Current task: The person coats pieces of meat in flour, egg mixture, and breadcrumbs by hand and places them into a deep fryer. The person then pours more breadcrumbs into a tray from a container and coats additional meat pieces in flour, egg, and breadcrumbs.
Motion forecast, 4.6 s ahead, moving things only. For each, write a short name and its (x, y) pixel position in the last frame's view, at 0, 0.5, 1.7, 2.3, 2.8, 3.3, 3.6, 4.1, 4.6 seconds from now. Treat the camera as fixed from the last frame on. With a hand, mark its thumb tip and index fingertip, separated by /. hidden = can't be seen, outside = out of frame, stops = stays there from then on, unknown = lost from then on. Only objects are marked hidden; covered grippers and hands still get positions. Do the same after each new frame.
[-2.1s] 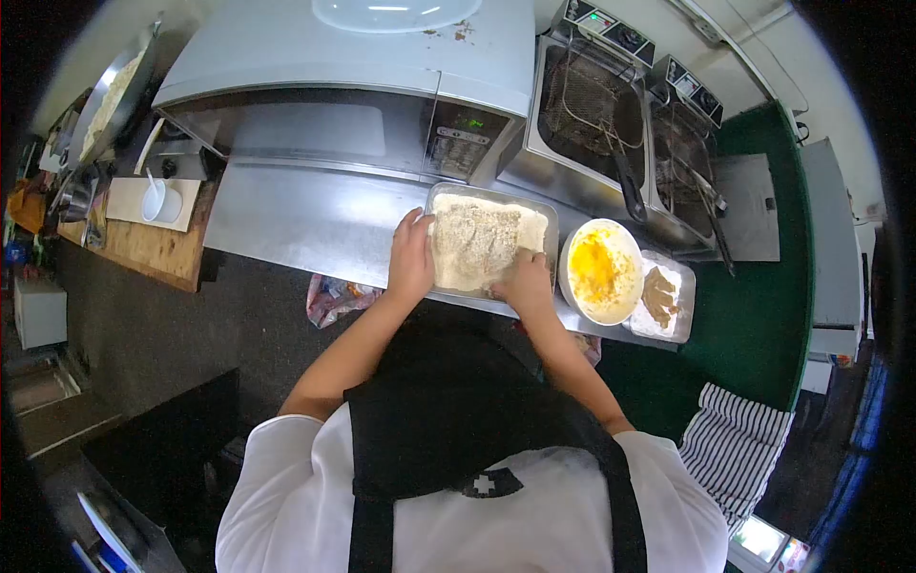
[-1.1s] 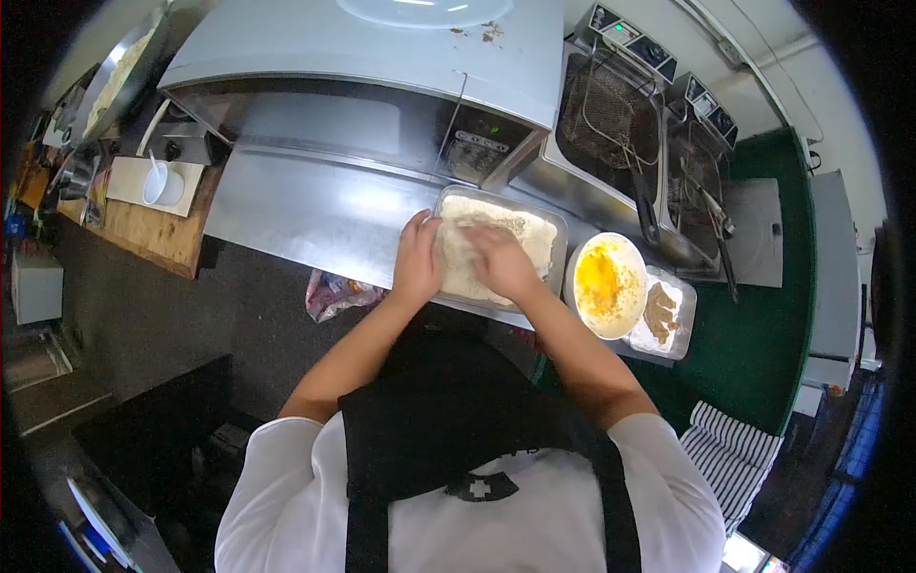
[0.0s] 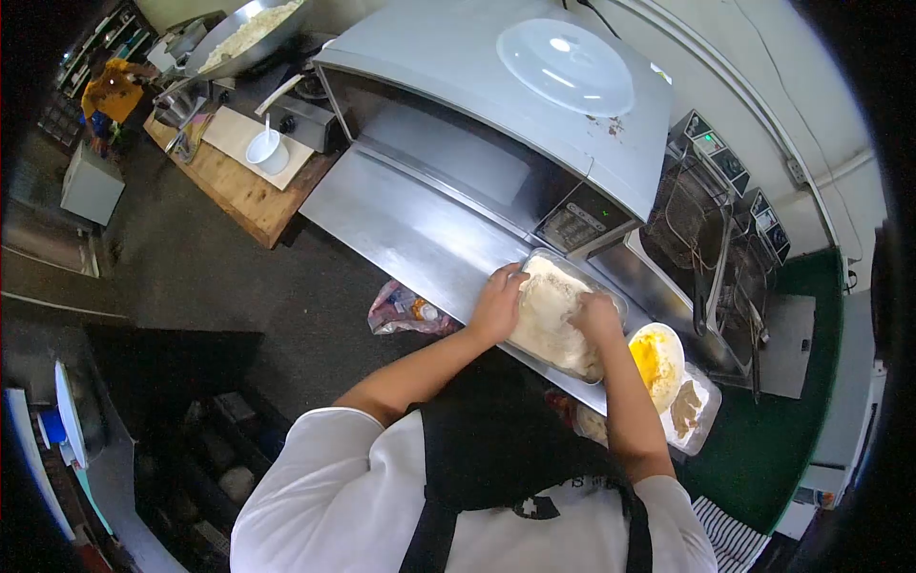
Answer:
breaded meat piece: (555, 308) (564, 302) (551, 316) (546, 311) (546, 309) (547, 312) (550, 309) (549, 307) (580, 302)
left hand: (517, 295)/(525, 276) (518, 296)/(528, 277) (516, 295)/(526, 276) (516, 294)/(524, 274) (517, 296)/(526, 276) (519, 296)/(528, 277) (518, 296)/(527, 277) (520, 297)/(529, 278) (498, 297)/(506, 273)
right hand: (575, 321)/(582, 302) (592, 315)/(590, 292) (579, 339)/(580, 325) (557, 344)/(546, 334) (555, 343)/(545, 320) (550, 317)/(550, 285) (562, 348)/(562, 318) (575, 332)/(569, 312) (600, 305)/(595, 286)

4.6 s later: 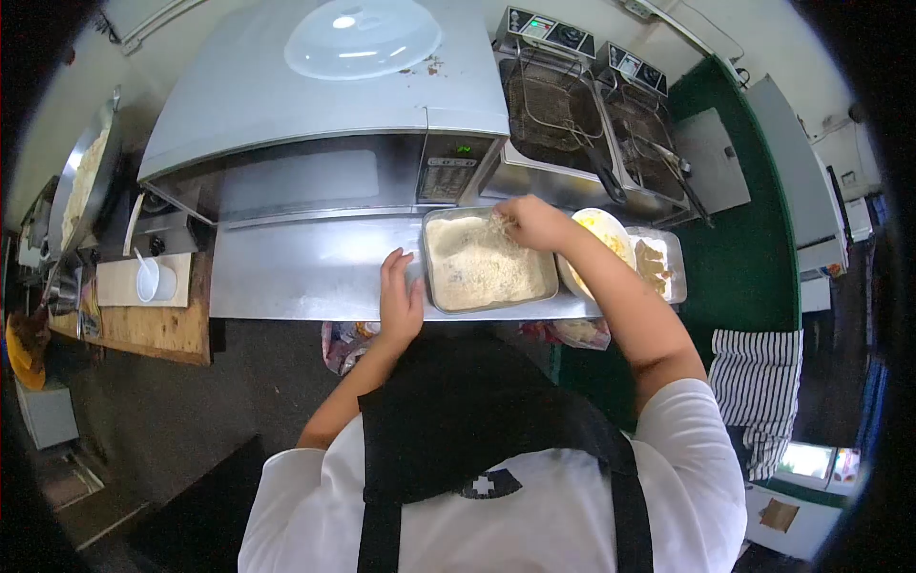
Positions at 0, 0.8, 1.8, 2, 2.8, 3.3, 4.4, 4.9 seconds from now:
breaded meat piece: (494, 238) (565, 202) (542, 109) stops
left hand: (416, 281)/(410, 256) (382, 290)/(373, 269) (409, 345)/(390, 332) (409, 356)/(395, 347) (295, 434)/(285, 427) (165, 431)/(153, 420) (86, 361)/(73, 360) (646, 439)/(657, 424)
right hand: (513, 230)/(498, 216) (601, 173)/(574, 169) (559, 62)/(552, 55) (577, 47)/(574, 50) (552, 170)/(543, 171) (488, 246)/(495, 217) (606, 357)/(591, 351) (656, 439)/(653, 435)

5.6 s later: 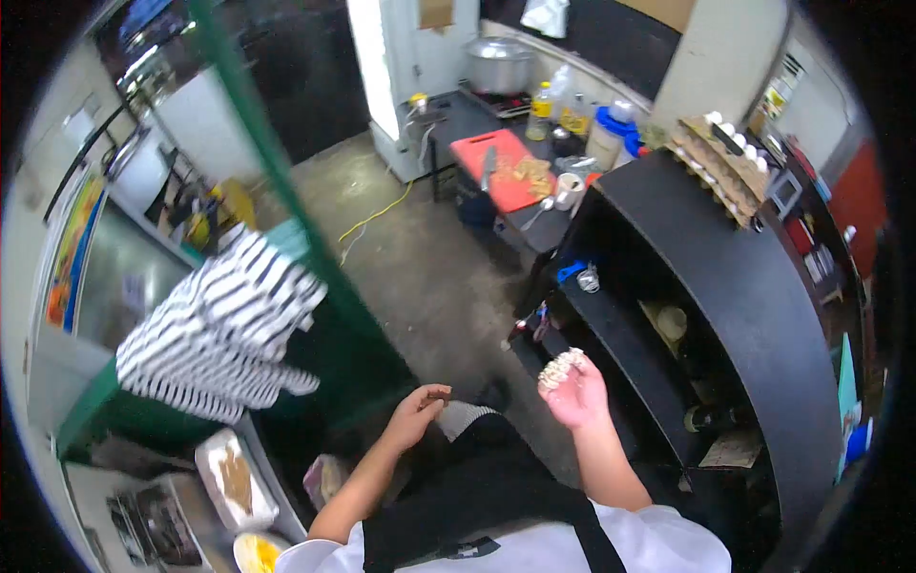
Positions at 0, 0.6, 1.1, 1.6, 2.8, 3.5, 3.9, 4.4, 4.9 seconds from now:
translucent plastic breadcrumb container: (604, 143) (604, 143) (604, 143) (604, 143) (609, 136) (702, 210) (795, 334) outside outside
round blue container lid: (615, 120) (615, 120) (615, 120) (615, 120) (621, 112) (743, 184) (862, 330) hidden hidden
small plastic-wrapped tub: (621, 109) (621, 109) (621, 100) (630, 101) (658, 147) hidden hidden hidden hidden
left hand: (442, 404)/(448, 390) (547, 200)/(545, 192) (611, 101)/(618, 97) (620, 105)/(623, 101) (607, 121)/(616, 110) unknown
right hand: (575, 351)/(575, 365) (755, 261)/(750, 259) (737, 256)/(728, 246) (687, 206)/(680, 195) (661, 209)/(661, 201) unknown

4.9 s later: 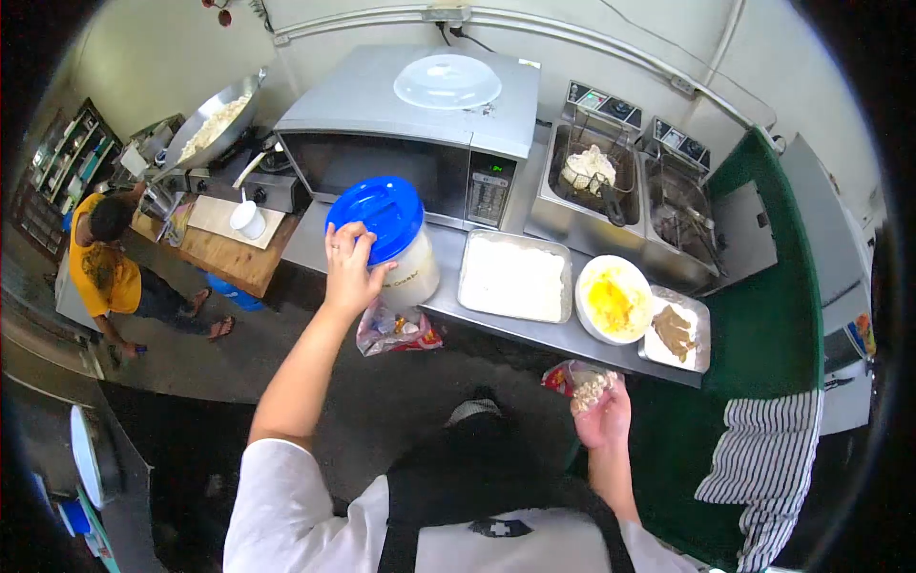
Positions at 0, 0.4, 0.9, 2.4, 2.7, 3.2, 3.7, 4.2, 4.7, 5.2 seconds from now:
translucent plastic breadcrumb container: (404, 266) (389, 226) (390, 246) (380, 262) (378, 259) (397, 244) (397, 244) (398, 238) (448, 259) (455, 266)
round blue container lid: (375, 221) (393, 208) (393, 211) (378, 229) (369, 219) (345, 107) (340, 99) stops
left hand: (391, 266)/(373, 239) (396, 256)/(376, 221) (377, 201)/(386, 205) (417, 218)/(429, 221) (416, 219)/(427, 221) (363, 241)/(372, 238) (337, 260)/(357, 206) (358, 258)/(391, 191) (460, 251)/(485, 206) (488, 256)/(501, 222)
right hand: (612, 372)/(604, 372) (507, 239)/(498, 242) (395, 207)/(390, 200) (368, 230)/(365, 226) (358, 223)/(362, 225) (340, 102)/(336, 102) (425, 131)/(428, 115) (390, 279)/(434, 233) (458, 292)/(464, 283) (476, 295)/(471, 285)

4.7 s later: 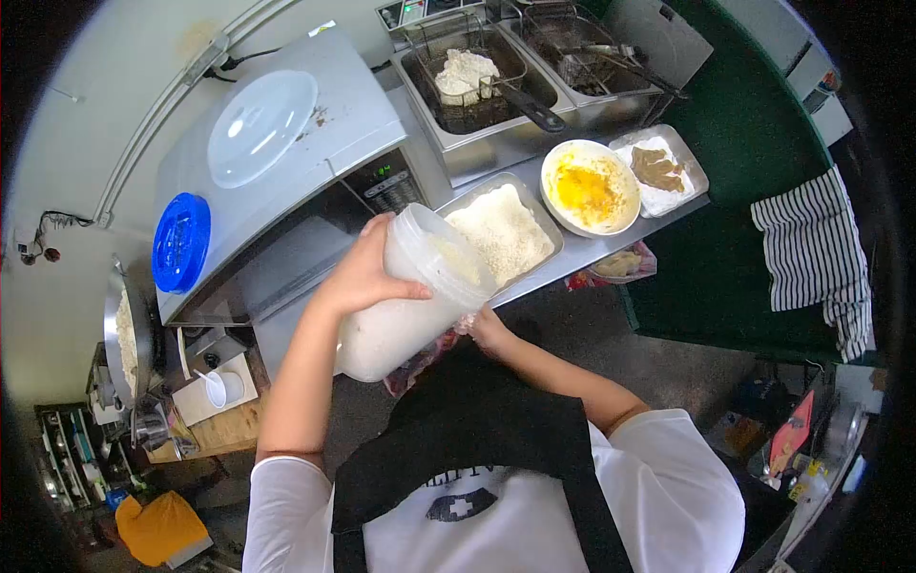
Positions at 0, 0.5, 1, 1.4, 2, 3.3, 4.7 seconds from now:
translucent plastic breadcrumb container: (412, 292) (424, 291) (424, 289) (407, 300) (349, 306) (319, 324) (718, 475)
round blue container lid: (180, 242) (180, 242) (180, 242) (180, 242) (180, 242) (315, 303) (710, 456)
left hand: (424, 297)/(403, 220) (453, 273)/(432, 217) (462, 261)/(428, 222) (432, 293)/(413, 228) (343, 371)/(302, 284) (307, 315)/(289, 314) (713, 438)/(709, 427)
right hand: (449, 314)/(444, 293) (465, 299)/(452, 289) (478, 289)/(457, 295) (458, 308)/(442, 299) (387, 354)/(378, 288) (479, 302)/(476, 277) (713, 481)/(707, 477)

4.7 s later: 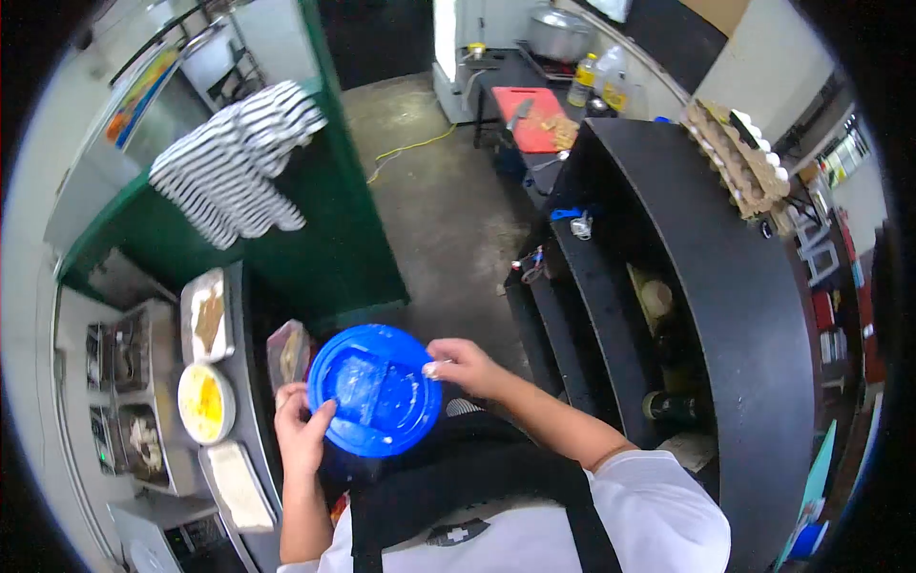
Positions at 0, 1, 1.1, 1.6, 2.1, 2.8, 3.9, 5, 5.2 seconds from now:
translucent plastic breadcrumb container: (375, 401) (538, 80) (558, 66) (636, 82) (641, 120) (642, 49) hidden hidden hidden
round blue container lid: (375, 390) (542, 68) (564, 55) (649, 64) (656, 105) (651, 100) (651, 100) hidden hidden
left hand: (329, 407)/(319, 410) (516, 60)/(511, 64) (538, 48)/(535, 53) (635, 58)/(629, 64) (645, 98)/(638, 106) (665, 80)/(665, 79) (336, 453)/(330, 453) (269, 543)/(273, 546) (263, 543)/(265, 549)
right hand: (421, 374)/(426, 373) (747, 224)/(735, 235) (756, 227)/(745, 237) (739, 177)/(732, 192) (713, 157)/(707, 173) (715, 189)/(714, 207) (379, 284)/(383, 292) (210, 335)/(204, 333) (208, 346)/(198, 342)

